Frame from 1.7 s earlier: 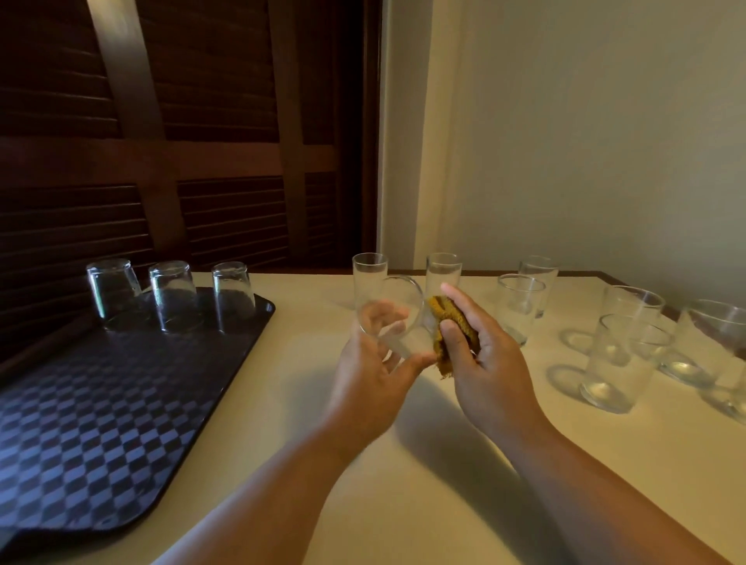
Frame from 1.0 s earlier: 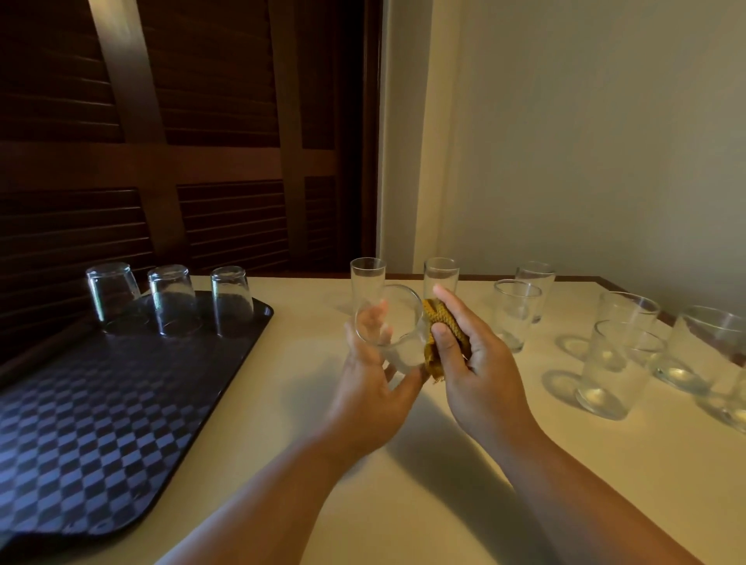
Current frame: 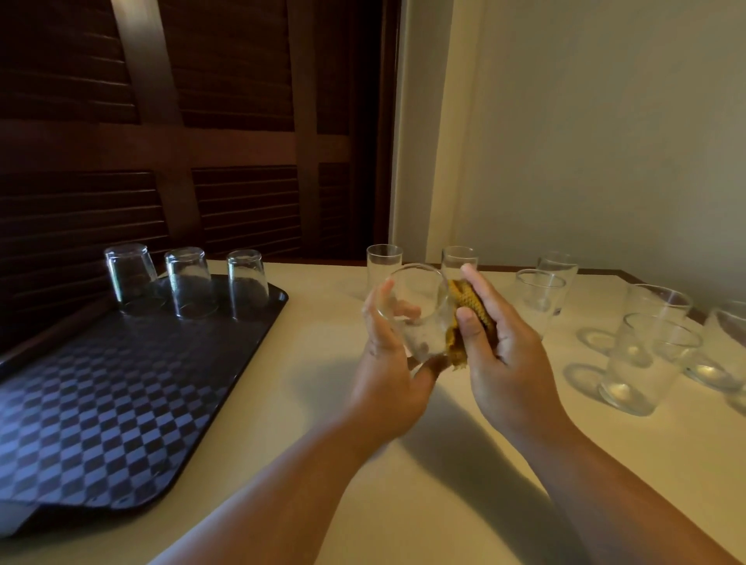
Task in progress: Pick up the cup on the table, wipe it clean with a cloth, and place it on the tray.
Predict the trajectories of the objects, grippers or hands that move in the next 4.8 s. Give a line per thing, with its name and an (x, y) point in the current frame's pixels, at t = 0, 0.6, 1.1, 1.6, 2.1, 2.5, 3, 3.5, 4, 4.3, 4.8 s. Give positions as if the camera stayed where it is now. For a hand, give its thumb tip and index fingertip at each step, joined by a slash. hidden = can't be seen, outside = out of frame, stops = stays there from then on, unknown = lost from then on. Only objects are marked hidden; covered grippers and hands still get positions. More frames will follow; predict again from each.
clear drinking glass: (417, 310) (420, 318) (421, 322) (431, 343) (416, 346) (416, 344) (412, 371) (423, 345) (406, 327) (358, 317) (413, 345)
yellow cloth: (469, 318) (465, 311) (474, 302) (467, 368) (460, 352) (459, 353) (455, 359) (467, 355) (458, 340) (451, 348) (456, 333)
left hand: (443, 359)/(393, 274) (448, 372)/(392, 280) (425, 357)/(412, 294) (408, 351)/(431, 300) (417, 360)/(412, 297) (414, 359)/(409, 304) (422, 396)/(422, 345) (417, 359)/(410, 321) (358, 284)/(428, 325) (394, 321)/(363, 294) (431, 366)/(410, 312)
right hand: (462, 314)/(465, 266) (462, 309)/(471, 259) (480, 301)/(478, 253) (446, 343)/(442, 369) (443, 339)/(444, 346) (439, 340)/(443, 346) (438, 337)/(445, 336) (448, 335)/(447, 342) (429, 333)/(441, 318) (451, 327)/(471, 313) (438, 337)/(431, 315)

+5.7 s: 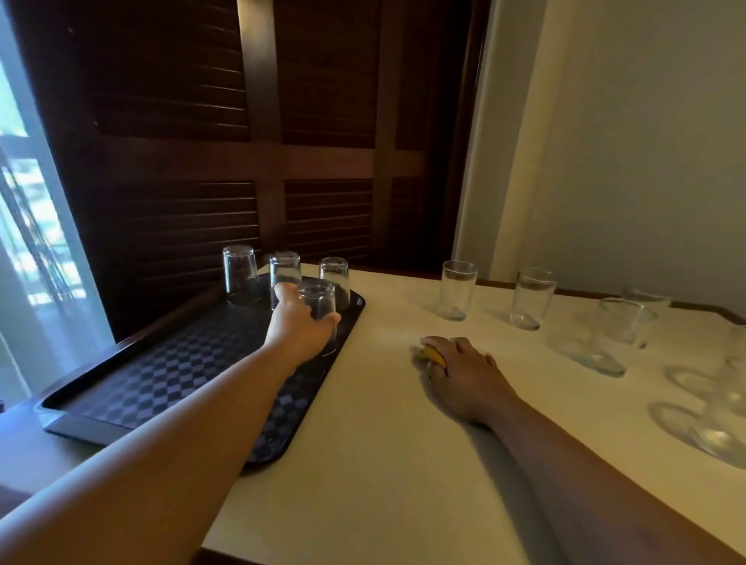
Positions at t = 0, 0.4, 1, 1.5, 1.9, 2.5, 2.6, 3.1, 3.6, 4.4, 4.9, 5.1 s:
yellow cloth: (432, 355) (442, 360) (505, 361) (500, 352) (514, 393) (521, 355) (531, 338) (519, 341) (528, 344) (534, 339) (525, 333) (543, 333)
clear drinking glass: (457, 290) (457, 290) (457, 290) (459, 301) (437, 347) (441, 330) (460, 336) (476, 341) (483, 333) (496, 343) (488, 340) (500, 330)
left hand: (334, 312)/(299, 291) (395, 342)/(366, 279) (478, 324)/(431, 285) (478, 310)/(452, 288) (457, 352)/(436, 334) (456, 349)/(436, 319) (482, 363)/(453, 320) (505, 383)/(479, 329) (511, 377)/(476, 326) (528, 394)/(485, 323) (515, 376)/(481, 312) (523, 379)/(480, 306)
right hand: (432, 358)/(422, 337) (438, 366)/(433, 342) (506, 365)/(498, 335) (501, 359)/(495, 331) (512, 402)/(505, 373) (532, 361)/(517, 332) (533, 344)/(533, 306) (521, 348)/(514, 309) (528, 351)/(515, 315) (538, 333)/(523, 319) (524, 340)/(518, 306) (546, 337)/(528, 311)

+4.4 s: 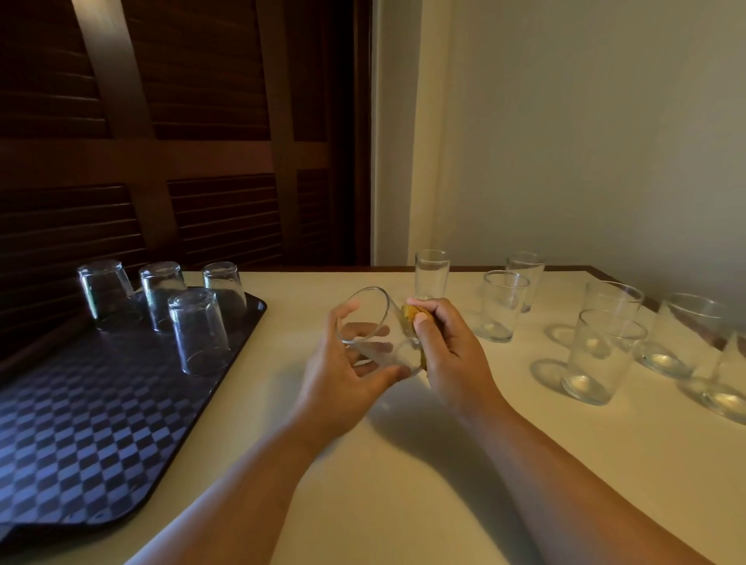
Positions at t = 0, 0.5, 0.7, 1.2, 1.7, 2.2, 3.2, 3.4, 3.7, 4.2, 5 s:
left hand: (411, 378)/(371, 313) (401, 362)/(364, 303) (407, 364)/(361, 297) (390, 364)/(371, 309) (404, 369)/(374, 318) (396, 374)/(364, 301) (401, 382)/(354, 300) (403, 373)/(354, 298) (397, 369)/(350, 295) (406, 378)/(346, 298) (394, 376)/(349, 300)
right hand: (416, 316)/(403, 304) (398, 326)/(391, 293) (421, 320)/(405, 296) (409, 328)/(396, 296) (415, 328)/(399, 300) (412, 326)/(398, 295) (406, 329)/(394, 304) (415, 324)/(403, 303) (409, 328)/(397, 304) (407, 331)/(394, 306) (408, 330)/(394, 299)

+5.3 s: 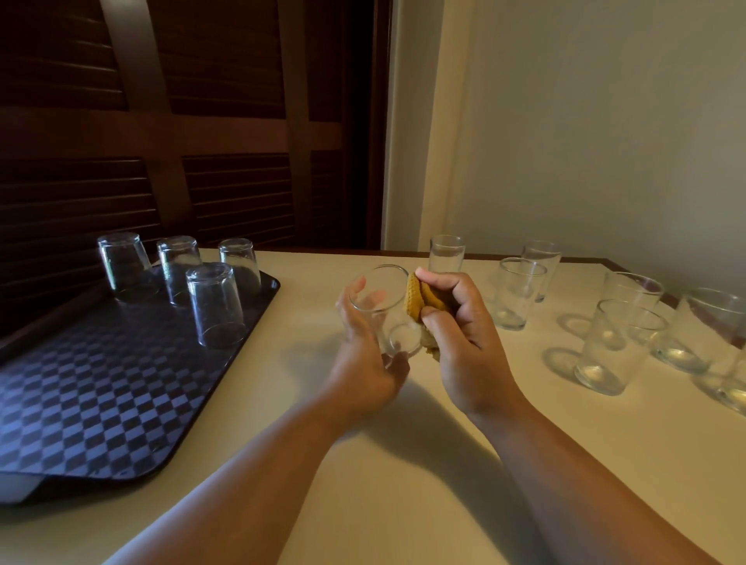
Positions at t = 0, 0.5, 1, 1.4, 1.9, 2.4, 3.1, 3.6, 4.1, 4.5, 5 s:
yellow cloth: (425, 303) (426, 311) (434, 311) (436, 344) (420, 357) (425, 347) (436, 328) (426, 335) (431, 324) (436, 328) (410, 325)
clear drinking glass: (388, 310) (390, 309) (394, 325) (403, 331) (393, 325) (390, 322) (393, 329) (392, 322) (388, 332) (396, 316) (342, 299)
left hand: (405, 356)/(368, 277) (428, 353)/(370, 272) (398, 353)/(392, 290) (381, 345)/(404, 295) (387, 323)/(380, 291) (385, 324)/(373, 292) (396, 350)/(384, 318) (385, 324)/(366, 294) (397, 355)/(381, 288) (390, 329)/(367, 270) (364, 284)/(358, 286)
right hand: (424, 311)/(413, 280) (429, 308)/(415, 290) (410, 310)/(427, 286) (425, 322)/(424, 353) (412, 329)/(402, 347) (413, 329)/(409, 342) (418, 324)/(422, 334) (412, 329)/(411, 334) (412, 330)/(422, 334) (422, 324)/(421, 330) (384, 340)/(408, 301)

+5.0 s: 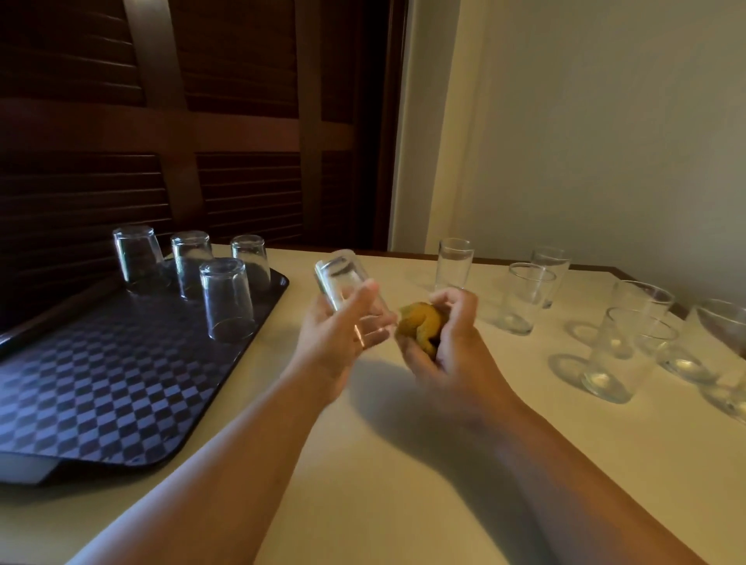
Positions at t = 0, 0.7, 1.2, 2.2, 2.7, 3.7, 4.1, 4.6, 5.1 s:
yellow cloth: (421, 325) (450, 319) (320, 362) (330, 365) (698, 469) (475, 388) (458, 338) (477, 317) (452, 303)
clear drinking glass: (354, 297) (394, 327) (210, 288) (158, 291) stops
clear drinking glass: (625, 354) (625, 354) (625, 354) (625, 354) (625, 354) (375, 331) (367, 308) (422, 318) (418, 309)
left hand: (376, 284)/(369, 286) (414, 348)/(396, 300) (206, 280)/(164, 269) (190, 319)/(139, 264) (571, 476)/(532, 420) (412, 335)/(382, 325) (383, 320)/(369, 300) (458, 357)/(432, 306) (441, 350)/(415, 292)
right hand: (394, 340)/(419, 301) (439, 315)/(440, 310) (304, 381)/(312, 360) (312, 376)/(328, 379) (705, 483)/(679, 445) (480, 395)/(478, 388) (447, 340)/(450, 338) (461, 298)/(444, 297) (467, 286)/(442, 282)

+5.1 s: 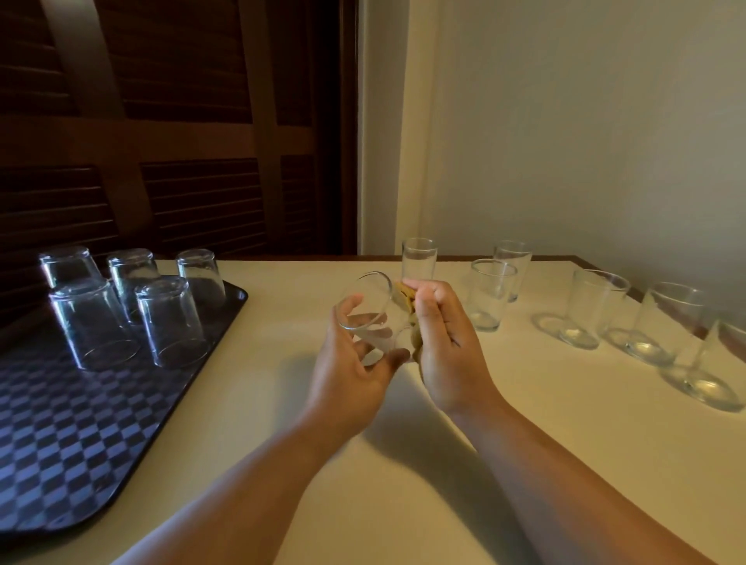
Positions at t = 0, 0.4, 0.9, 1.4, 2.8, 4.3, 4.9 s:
yellow cloth: (410, 309) (409, 325) (423, 314) (414, 317) (413, 316) (412, 313) (409, 324)
left hand: (403, 358)/(372, 299) (417, 365)/(385, 313) (408, 361)/(372, 287) (409, 364)/(394, 310) (410, 375)/(377, 302) (403, 379)/(368, 292) (411, 370)/(367, 295)
right hand: (423, 290)/(399, 287) (423, 300)/(400, 288) (436, 293)/(410, 294) (427, 291)/(403, 287) (428, 294)/(402, 292) (431, 289)/(401, 288) (424, 294)/(399, 302)

